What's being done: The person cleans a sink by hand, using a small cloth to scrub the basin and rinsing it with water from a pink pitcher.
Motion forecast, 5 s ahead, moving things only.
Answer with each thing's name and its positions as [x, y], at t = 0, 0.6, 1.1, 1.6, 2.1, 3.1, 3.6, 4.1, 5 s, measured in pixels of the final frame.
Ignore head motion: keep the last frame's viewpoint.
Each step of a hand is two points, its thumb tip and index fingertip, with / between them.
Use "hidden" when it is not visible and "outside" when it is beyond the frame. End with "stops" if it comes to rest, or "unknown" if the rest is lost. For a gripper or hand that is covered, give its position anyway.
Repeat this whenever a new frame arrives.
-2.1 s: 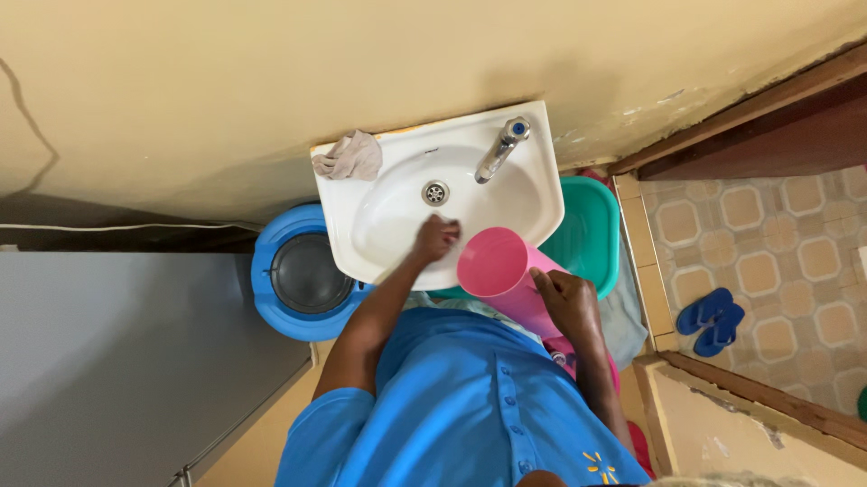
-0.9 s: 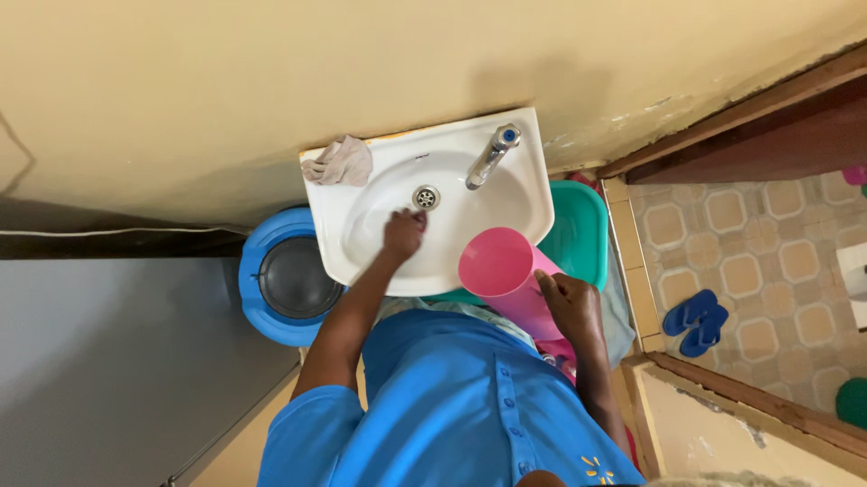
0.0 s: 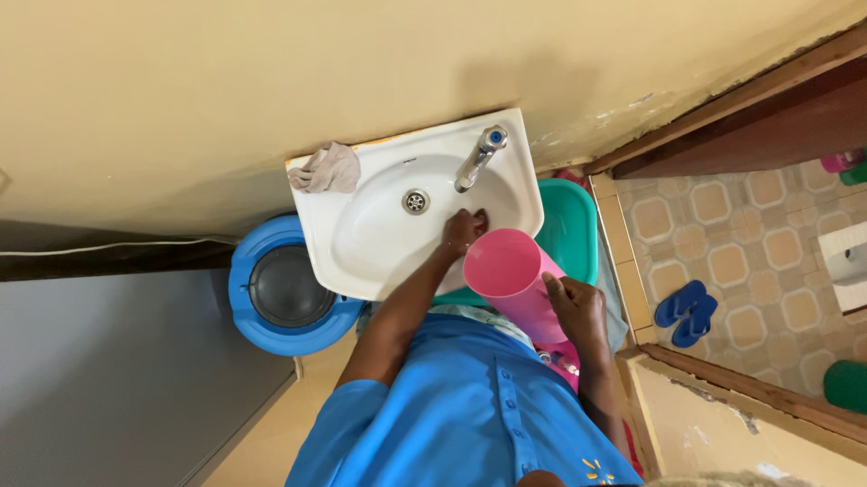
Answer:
pink plastic pitcher: [519, 281] [524, 285] [497, 292] [474, 300] [471, 302] [478, 298] [470, 299] stops
small red scrubbing cloth: [480, 222] [470, 235] [454, 241] [432, 249] [420, 254] [417, 253] [375, 242] [378, 240] [418, 257]
left hand: [478, 227]/[475, 219] [464, 244]/[468, 234] [454, 252]/[455, 241] [430, 259]/[436, 249] [421, 256]/[421, 256] [416, 261]/[421, 256] [380, 258]/[383, 249] [384, 256]/[387, 250] [412, 263]/[417, 255]
right hand: [547, 275]/[554, 299] [551, 276]/[557, 301] [522, 281]/[534, 304] [493, 287]/[508, 309] [491, 290]/[503, 308] [499, 289]/[513, 308] [489, 288]/[504, 306] stops

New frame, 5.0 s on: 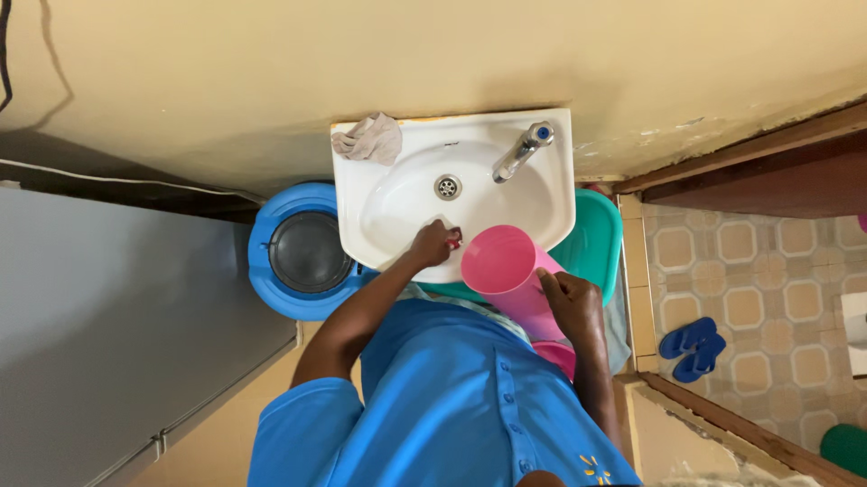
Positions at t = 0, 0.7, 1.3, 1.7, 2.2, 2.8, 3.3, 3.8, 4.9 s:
pink plastic pitcher: [515, 279] [524, 278] [531, 278] [539, 279] [550, 281] [559, 285] [546, 277] [521, 272] [524, 268]
small red scrubbing cloth: [454, 237] [441, 222] [445, 215] [470, 230] [472, 216] [481, 212] [497, 215] [482, 222] [472, 235]
left hand: [448, 242]/[454, 235] [443, 232]/[448, 228] [450, 222]/[455, 216] [470, 233]/[472, 229] [468, 224]/[476, 218] [484, 223]/[490, 212] [493, 228]/[500, 219] [483, 229]/[487, 218] [465, 244]/[470, 243]
right hand: [540, 271]/[546, 292] [550, 271]/[556, 296] [557, 271]/[562, 296] [567, 272]/[569, 295] [579, 275]/[580, 300] [587, 282]/[589, 308] [573, 271]/[574, 293] [546, 262]/[553, 286] [555, 259]/[559, 289]

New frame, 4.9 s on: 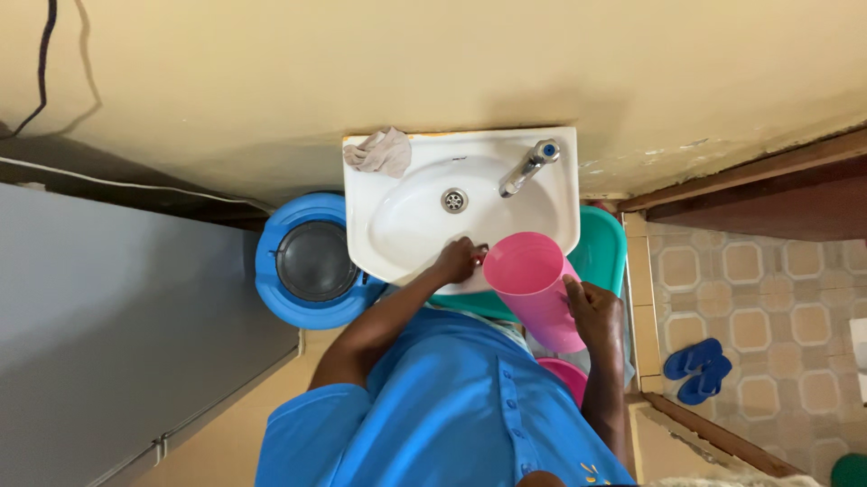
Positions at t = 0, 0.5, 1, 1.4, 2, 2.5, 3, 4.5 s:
pink plastic pitcher: [536, 287] [581, 296] [605, 307] [612, 298] [611, 285] [611, 284] [624, 292] [642, 249]
small red scrubbing cloth: [481, 253] [502, 242] [549, 225] [563, 231] [546, 223] [550, 222] [500, 178] hidden
left hand: [473, 262]/[479, 261] [501, 249]/[506, 243] [556, 227]/[551, 223] [566, 230]/[560, 228] [549, 220]/[547, 221] [554, 221]/[551, 218] [495, 161]/[500, 164] [538, 243]/[541, 237]
right hand: [568, 279]/[571, 308] [621, 295]/[618, 326] [645, 307]/[639, 335] [650, 294]/[644, 323] [650, 277]/[645, 305] [653, 276]/[643, 304] [669, 288]/[657, 318] [694, 256]/[658, 275]

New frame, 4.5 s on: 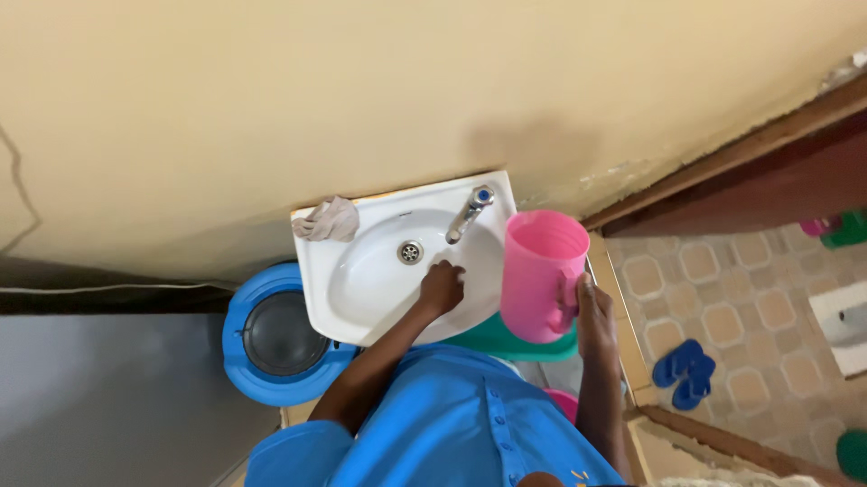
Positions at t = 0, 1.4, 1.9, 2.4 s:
pink plastic pitcher: [543, 275] [428, 238] [386, 238] [403, 235]
small red scrubbing cloth: hidden [434, 285] [418, 290] [494, 213]
left hand: [460, 285]/[462, 278] [400, 239]/[401, 257] [350, 235]/[353, 256] [378, 227]/[372, 249]
right hand: [585, 273]/[563, 296] [455, 296]/[445, 280] [422, 295]/[421, 277] [492, 222]/[501, 212]

